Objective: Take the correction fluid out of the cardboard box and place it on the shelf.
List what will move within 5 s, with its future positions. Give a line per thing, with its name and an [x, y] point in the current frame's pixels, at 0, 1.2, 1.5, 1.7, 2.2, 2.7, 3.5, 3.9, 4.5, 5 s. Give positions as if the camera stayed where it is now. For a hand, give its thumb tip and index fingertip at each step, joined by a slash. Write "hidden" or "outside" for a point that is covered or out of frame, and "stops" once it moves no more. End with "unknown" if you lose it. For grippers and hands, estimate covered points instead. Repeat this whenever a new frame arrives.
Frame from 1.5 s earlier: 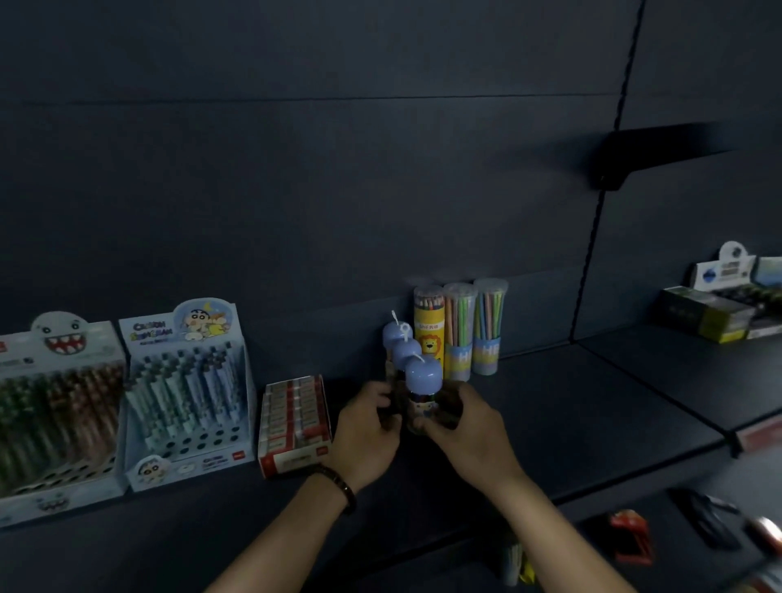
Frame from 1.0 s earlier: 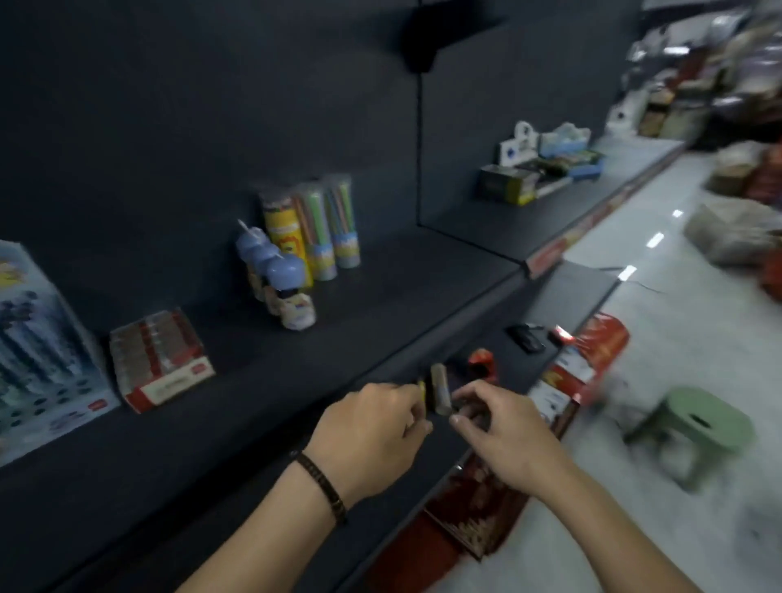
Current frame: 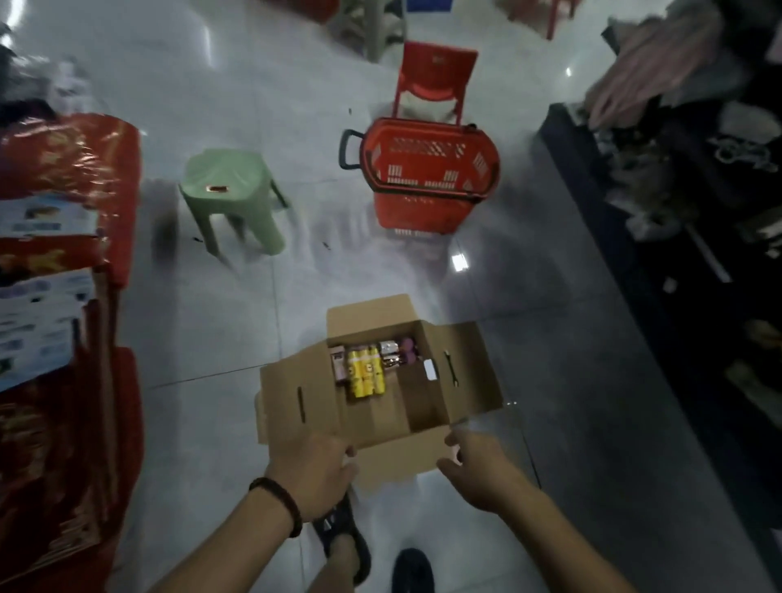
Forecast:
pink-capped pen bottle: [397, 347] [403, 345] [405, 354] [397, 355] [317, 351] hidden hidden hidden hidden hidden
pink-capped pen bottle: [400, 361] [400, 361] [408, 370] [404, 370] [337, 330] hidden hidden hidden hidden hidden
left hand: [358, 454]/[353, 457] [393, 358]/[391, 339] [393, 369]/[392, 352] [393, 368]/[382, 356] [320, 369]/[322, 356] outside unknown
right hand: [437, 457]/[446, 439] [395, 378]/[398, 396] [398, 378]/[399, 382] [393, 379]/[400, 384] [354, 360]/[346, 350] outside unknown

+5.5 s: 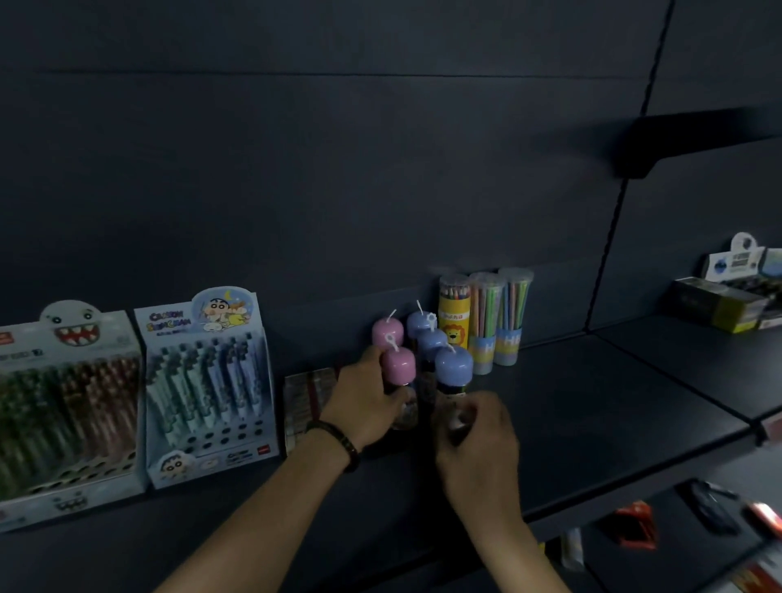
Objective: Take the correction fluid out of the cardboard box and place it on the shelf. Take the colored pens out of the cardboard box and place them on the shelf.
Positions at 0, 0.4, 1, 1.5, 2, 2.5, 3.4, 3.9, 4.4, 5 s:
left hand: [409, 389]/[395, 362] [411, 374]/[384, 345] [461, 445]/[450, 424] outside unknown
right hand: [435, 415]/[454, 412] [447, 413]/[460, 404] [510, 481]/[522, 455] outside unknown

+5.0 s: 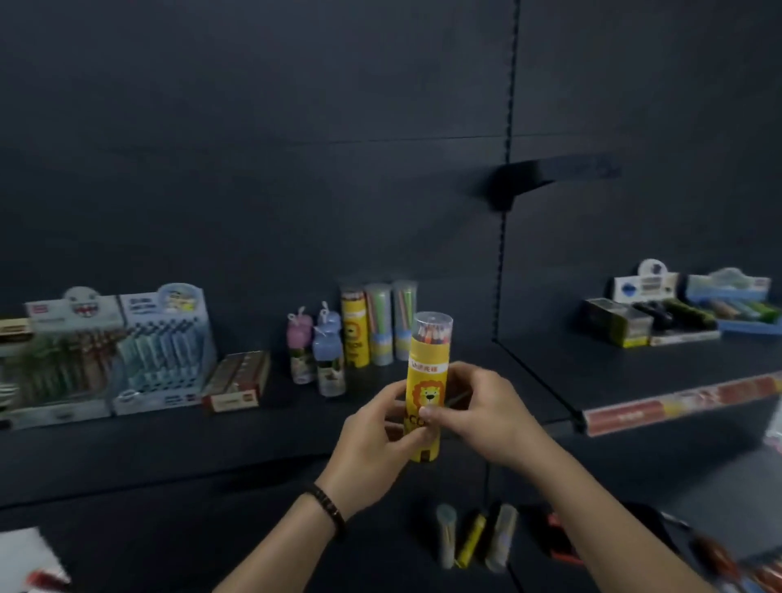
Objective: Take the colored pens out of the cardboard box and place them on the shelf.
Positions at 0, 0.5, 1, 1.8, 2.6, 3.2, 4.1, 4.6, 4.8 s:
yellow colored pencil tube: [426, 386] [366, 344] [356, 336] stops
left hand: [434, 425]/[430, 387] [350, 395]/[345, 390] [350, 404]/[351, 404] [428, 469]/[429, 469] outside outside outside unknown
right hand: [418, 411]/[425, 385] [367, 355]/[372, 347] [369, 356]/[366, 336] [473, 455]/[472, 451] unknown

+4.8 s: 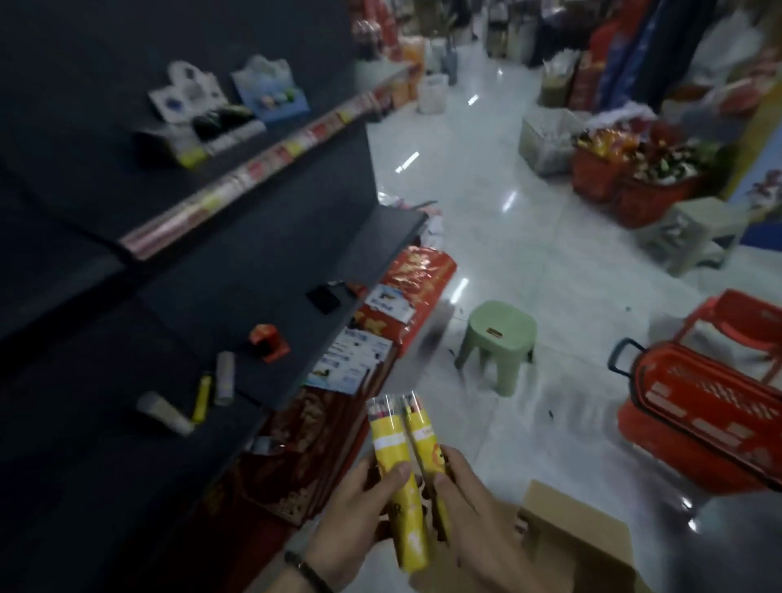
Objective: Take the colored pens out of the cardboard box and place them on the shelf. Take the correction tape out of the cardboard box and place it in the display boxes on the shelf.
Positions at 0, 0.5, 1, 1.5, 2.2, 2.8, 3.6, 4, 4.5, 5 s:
yellow colored pencil tube: [398, 482] outside outside outside outside outside hidden hidden hidden hidden
slim yellow colored pencil tube: [429, 459] outside outside outside outside outside hidden hidden hidden hidden
left hand: [417, 470]/[418, 455] outside outside outside outside outside outside [112, 467]/[112, 460] [420, 558]/[418, 558] [494, 575]/[486, 579]
right hand: [434, 465]/[421, 452] outside outside outside outside outside outside [201, 476]/[213, 463] outside [518, 574]/[526, 576]

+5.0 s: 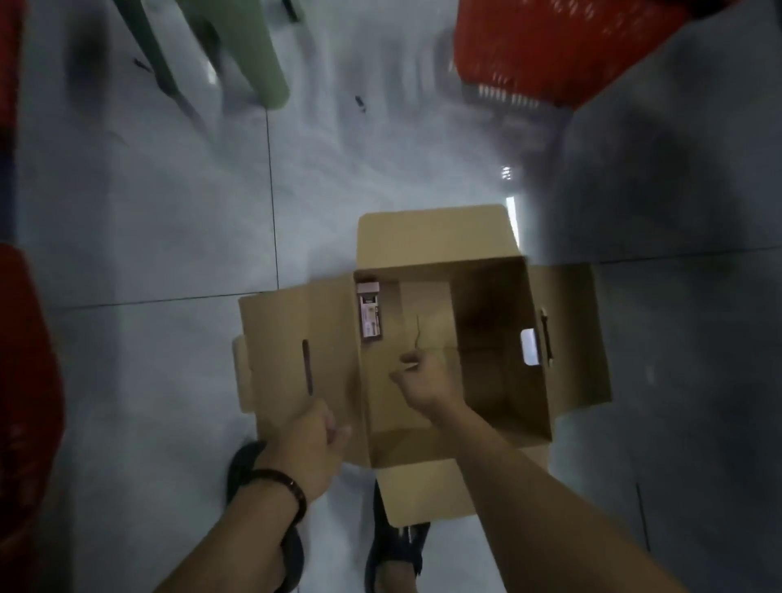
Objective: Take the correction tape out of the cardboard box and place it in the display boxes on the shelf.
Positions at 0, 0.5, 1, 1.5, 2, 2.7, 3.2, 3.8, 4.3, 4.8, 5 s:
bunch of pastel-capped stationery cases: [370, 311] [370, 307] [364, 301] [338, 332] hidden hidden hidden hidden hidden hidden hidden
left hand: [348, 421]/[335, 439] [361, 375]/[353, 381] [359, 371]/[352, 375] [294, 334]/[319, 336] unknown
right hand: [390, 373]/[402, 362] [365, 320]/[368, 333] [354, 320]/[363, 324] [344, 353]/[331, 358] unknown

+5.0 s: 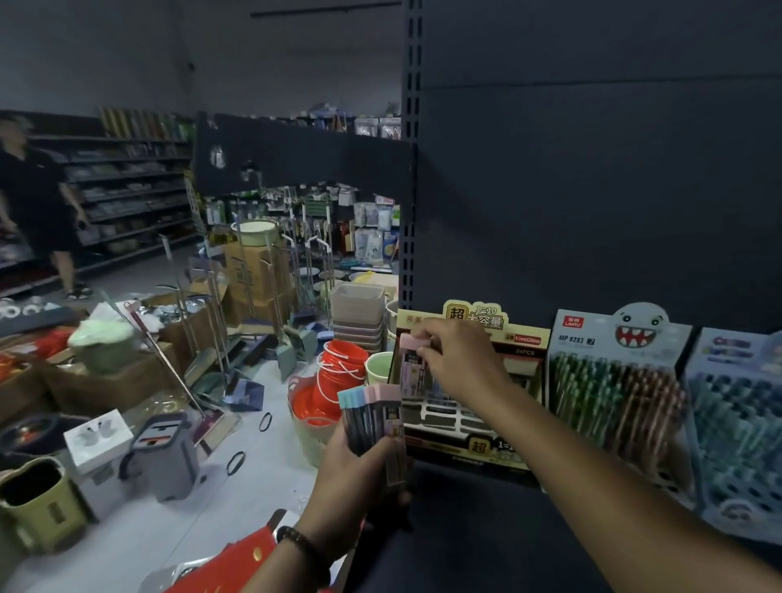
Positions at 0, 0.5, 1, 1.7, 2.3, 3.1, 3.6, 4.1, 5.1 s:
bunch of pastel-capped stationery cases: [373, 430] [374, 418] [362, 405] [349, 412] [353, 408] [346, 407] [345, 408] [362, 403] [393, 402]
pink-capped flat stationery case: hidden hidden [435, 349] [414, 373] [411, 376] [406, 373] hidden hidden hidden
pink-capped flat stationery case: hidden hidden hidden hidden hidden [426, 364] [413, 379] [411, 388] [420, 379]
left hand: [400, 441]/[390, 411] [405, 425]/[390, 398] [383, 406]/[382, 385] [371, 411]/[369, 396] [374, 405]/[371, 389] [363, 403]/[366, 391] [364, 403]/[369, 394] [380, 396]/[379, 386] [404, 401]/[403, 383]
right hand: [420, 349]/[413, 338] [417, 345]/[414, 328] [455, 335]/[447, 306] [422, 356]/[414, 330] [409, 356]/[410, 336] [437, 342]/[431, 328] [418, 360]/[415, 354] [418, 356]/[413, 332] [476, 344]/[473, 335]

